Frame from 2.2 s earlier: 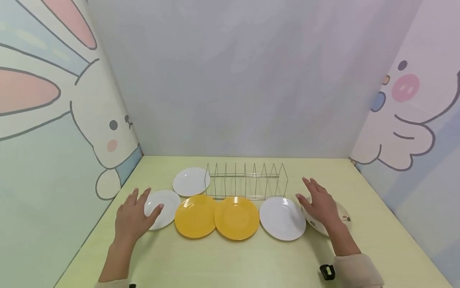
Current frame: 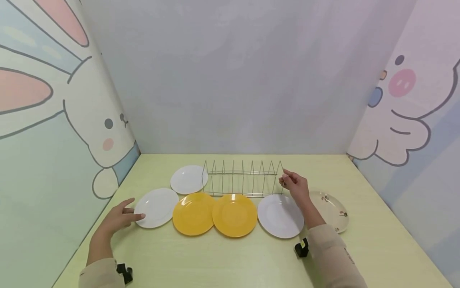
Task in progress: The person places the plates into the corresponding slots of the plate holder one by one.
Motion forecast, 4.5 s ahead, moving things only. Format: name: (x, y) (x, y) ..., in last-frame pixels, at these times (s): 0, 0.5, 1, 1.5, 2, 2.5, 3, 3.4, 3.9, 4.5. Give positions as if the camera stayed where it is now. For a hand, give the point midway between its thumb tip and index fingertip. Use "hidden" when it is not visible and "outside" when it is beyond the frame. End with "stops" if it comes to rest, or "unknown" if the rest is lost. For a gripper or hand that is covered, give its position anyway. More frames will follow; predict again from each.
white plate: (156, 208) (155, 208) (149, 207) (143, 204) (147, 196) (160, 189) (162, 182) (167, 178) (177, 171) (183, 165)
left hand: (134, 210) (133, 217) (124, 214) (120, 215) (122, 209) (140, 202) (145, 195) (152, 191) (162, 183) (170, 177)

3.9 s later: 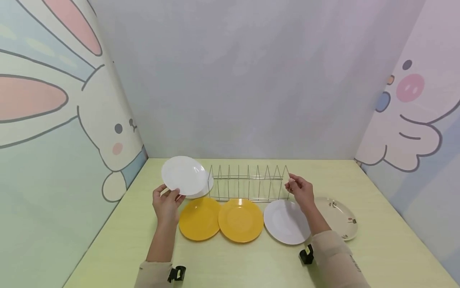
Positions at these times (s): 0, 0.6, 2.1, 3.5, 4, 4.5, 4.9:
white plate: (184, 175) (190, 169) (209, 170) (214, 176) stops
left hand: (170, 187) (177, 181) (202, 179) (211, 186) (196, 183) (184, 184) (175, 184)

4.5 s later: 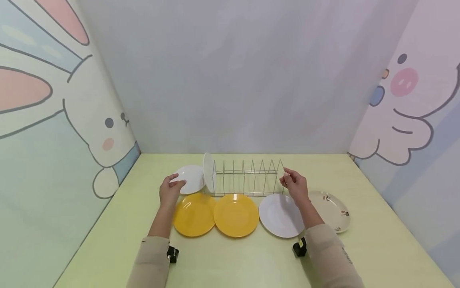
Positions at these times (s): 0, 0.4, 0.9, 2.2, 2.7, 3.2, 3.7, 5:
white plate: (190, 179) (190, 179) (190, 179) (184, 178) (175, 171) (171, 171) (171, 168) (184, 153)
left hand: (178, 180) (169, 180) (166, 179) (166, 184) (157, 179) (153, 181) (154, 181) (173, 169)

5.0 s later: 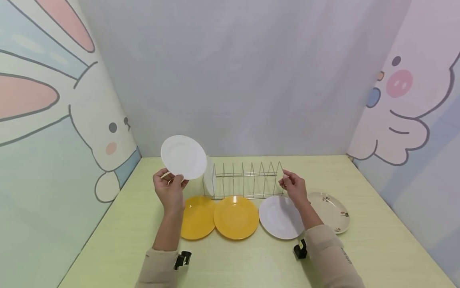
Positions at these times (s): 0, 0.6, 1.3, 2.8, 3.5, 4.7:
white plate: (184, 157) (196, 160) (206, 163) (216, 175) stops
left hand: (173, 173) (188, 173) (198, 177) (214, 188) (219, 188) (202, 199)

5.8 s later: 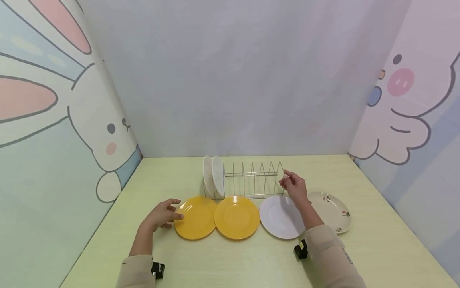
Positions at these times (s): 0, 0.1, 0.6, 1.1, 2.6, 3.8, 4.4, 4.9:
yellow plate: (195, 218) (195, 218) (196, 218) (190, 215) (186, 204) (196, 183) (198, 173) (202, 165)
left hand: (180, 212) (179, 215) (177, 219) (170, 209) (165, 205) (174, 191) (178, 183) (188, 177)

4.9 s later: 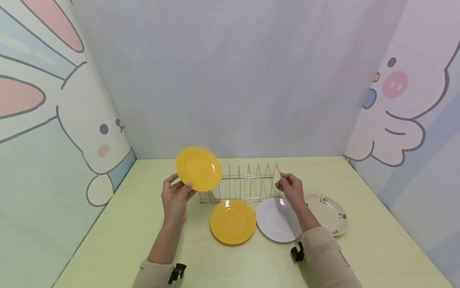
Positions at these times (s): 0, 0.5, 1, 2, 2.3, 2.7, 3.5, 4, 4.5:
yellow plate: (198, 168) (208, 166) (215, 170) (223, 178) stops
left hand: (183, 180) (197, 176) (208, 181) (219, 185) (219, 187) (221, 188) (216, 201) (214, 209) (214, 214)

